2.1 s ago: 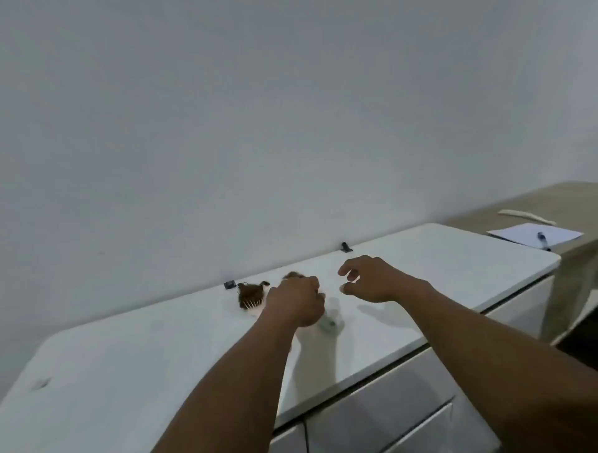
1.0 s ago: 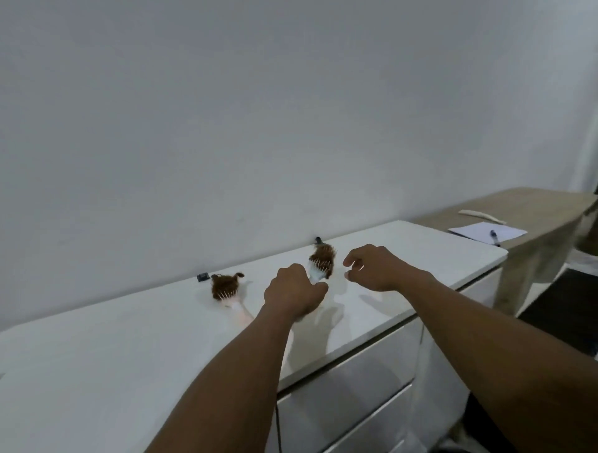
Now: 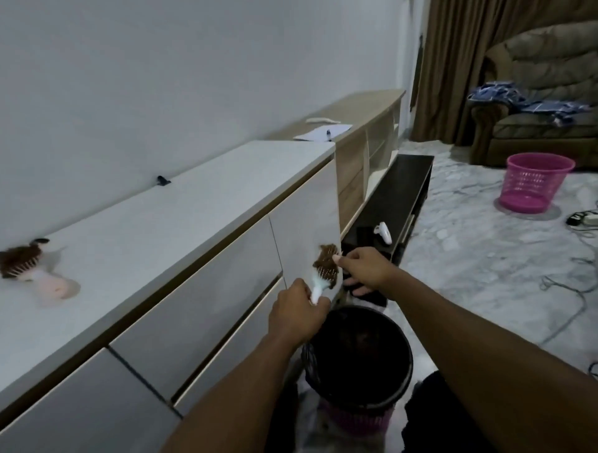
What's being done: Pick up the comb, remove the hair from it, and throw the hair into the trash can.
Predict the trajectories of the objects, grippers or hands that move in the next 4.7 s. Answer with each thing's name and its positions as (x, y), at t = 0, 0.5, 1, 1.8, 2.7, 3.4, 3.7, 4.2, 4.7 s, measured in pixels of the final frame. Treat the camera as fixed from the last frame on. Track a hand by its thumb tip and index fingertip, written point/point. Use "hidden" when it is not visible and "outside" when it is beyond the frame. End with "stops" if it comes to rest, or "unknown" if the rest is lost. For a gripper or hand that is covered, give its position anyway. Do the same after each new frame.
mint green hairbrush: (318, 288) (334, 334) (341, 339) (343, 335) (342, 330) stops
brown hair clump: (327, 262) (343, 310) (347, 313) (347, 310) (346, 302) (348, 303) (346, 302) (350, 303) (350, 306)
left hand: (326, 295)/(312, 300) (336, 335)/(327, 343) (343, 335)/(340, 344) (345, 332)/(343, 340) (344, 328)/(342, 335) stops
right hand: (335, 256)/(343, 269) (349, 315)/(349, 323) (349, 323)/(352, 331) (347, 318)/(353, 324) (350, 311)/(353, 314) (341, 312)/(347, 316) (350, 313)/(350, 315) (342, 312)/(352, 302) (352, 313)/(353, 313)

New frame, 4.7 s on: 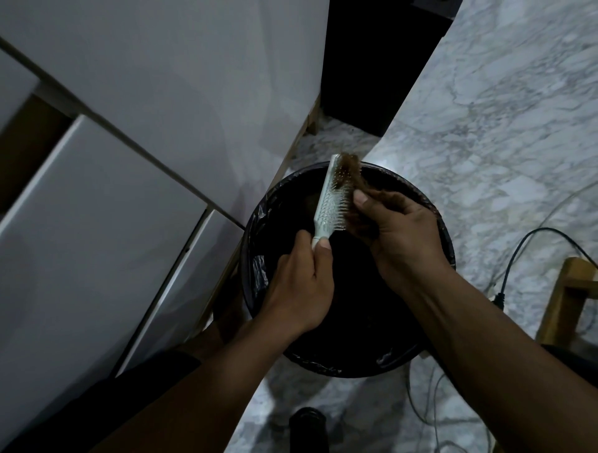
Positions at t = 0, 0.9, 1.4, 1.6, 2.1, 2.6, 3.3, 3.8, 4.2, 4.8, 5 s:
mint green hairbrush: (322, 230) (320, 235) (331, 236) (334, 242) (331, 239) (338, 243) (345, 257) (341, 262) (323, 257) (304, 264) hidden
left hand: (327, 236)/(323, 258) (322, 239)/(320, 261) (331, 240)/(334, 265) (336, 244)/(337, 270) (331, 241)/(336, 266) (336, 243)/(339, 269) (344, 259)/(345, 285) (338, 263)/(336, 289) (320, 256)/(320, 281) (323, 282)/(307, 311) unknown
right hand: (353, 197)/(355, 196) (341, 206)/(356, 205) (371, 194)/(362, 210) (360, 182)/(367, 227) (386, 184)/(378, 212) (382, 187)/(371, 222) (396, 177)/(381, 191) (377, 199)/(374, 211) (385, 221)/(376, 229) (394, 261)/(406, 250) unknown

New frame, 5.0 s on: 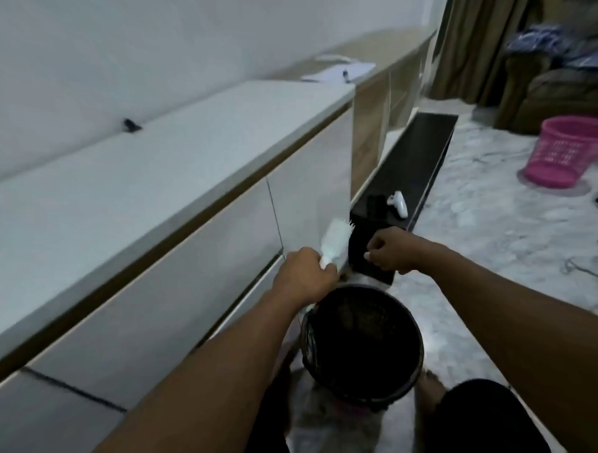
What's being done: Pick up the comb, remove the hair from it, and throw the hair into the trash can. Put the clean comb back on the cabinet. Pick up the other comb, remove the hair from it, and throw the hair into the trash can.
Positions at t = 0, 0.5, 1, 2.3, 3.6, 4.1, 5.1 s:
mint green hairbrush: (327, 258) (99, 107) outside (38, 206) (38, 206) (38, 206) hidden
pink hairbrush: hidden outside outside outside (139, 91) (343, 258) (353, 327)
brown hair clump with curl: hidden outside outside outside outside (358, 222) (358, 303)
left hand: (333, 264)/(322, 275) (97, 108)/(74, 107) outside outside (132, 87)/(97, 86) (354, 266)/(339, 262) (357, 326)/(349, 327)
right hand: (367, 256)/(374, 260) (217, 118)/(232, 113) (50, 136)/(73, 132) outside outside (367, 220)/(371, 227) (361, 290)/(366, 298)

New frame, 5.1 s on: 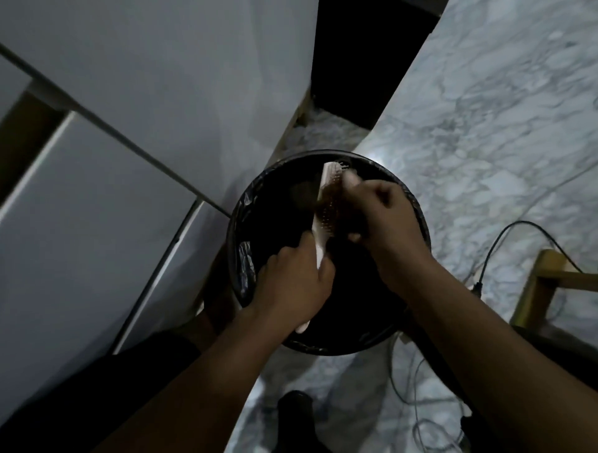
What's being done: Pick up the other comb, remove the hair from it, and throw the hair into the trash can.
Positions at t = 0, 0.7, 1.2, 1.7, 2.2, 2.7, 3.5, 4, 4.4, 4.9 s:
pink hairbrush: (320, 241) (319, 242) (318, 240) (323, 247) (310, 244) (295, 231) (323, 243) (327, 249) (324, 239) (320, 243)
brown hair clump with curl: (335, 204) (343, 200) (347, 201) (356, 204) (369, 206) (370, 211) hidden hidden hidden hidden
left hand: (330, 251)/(315, 252) (330, 249)/(315, 255) (332, 242)/(317, 257) (337, 253)/(319, 257) (321, 247)/(304, 250) (306, 233)/(291, 236) (337, 246)/(320, 264) (339, 253)/(324, 269) (337, 241)/(326, 261) (334, 251)/(321, 261)
right hand: (345, 183)/(348, 190) (350, 195)/(379, 149) (359, 189)/(364, 197) (334, 204)/(342, 193) (365, 200)/(367, 195) (357, 218)/(357, 213) (348, 198)/(347, 210) (337, 186)/(365, 232) (357, 185)/(355, 220) (330, 191)/(362, 236)

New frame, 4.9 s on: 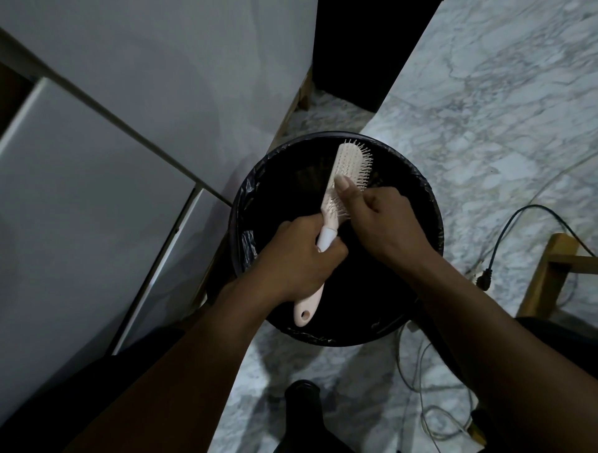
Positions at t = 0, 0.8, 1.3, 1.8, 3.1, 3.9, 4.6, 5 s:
pink hairbrush: (328, 231) (334, 235) (330, 229) (313, 227) (326, 231) (327, 238) (323, 241) (321, 233)
left hand: (343, 238)/(329, 249) (350, 240)/(336, 254) (344, 235)/(327, 249) (323, 232)/(312, 246) (340, 237)/(326, 252) (341, 246)/(329, 259) (335, 250)/(320, 263) (333, 243)/(320, 254)
right hand: (338, 174)/(373, 222) (356, 168)/(358, 180) (388, 158)/(360, 186) (352, 174)/(353, 215) (348, 181)/(351, 200) (354, 158)/(370, 167) (391, 152)/(375, 179) (350, 178)/(354, 199)

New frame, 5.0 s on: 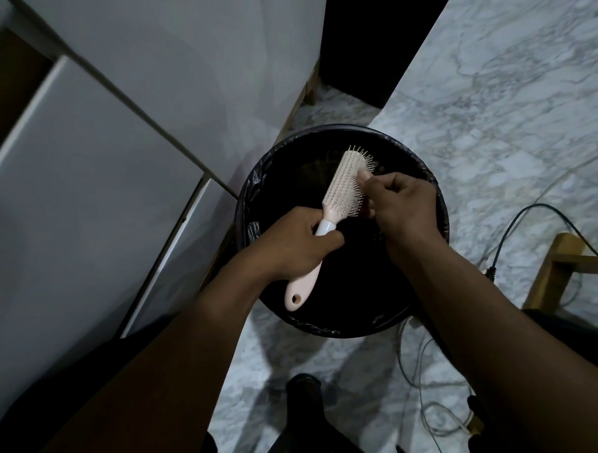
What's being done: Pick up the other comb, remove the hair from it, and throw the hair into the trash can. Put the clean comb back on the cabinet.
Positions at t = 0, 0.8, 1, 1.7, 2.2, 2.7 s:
pink hairbrush: (327, 224) (294, 208) hidden hidden hidden hidden
left hand: (339, 234)/(326, 245) (319, 209)/(266, 242) unknown
right hand: (357, 170)/(361, 191) (403, 174)/(412, 168) unknown

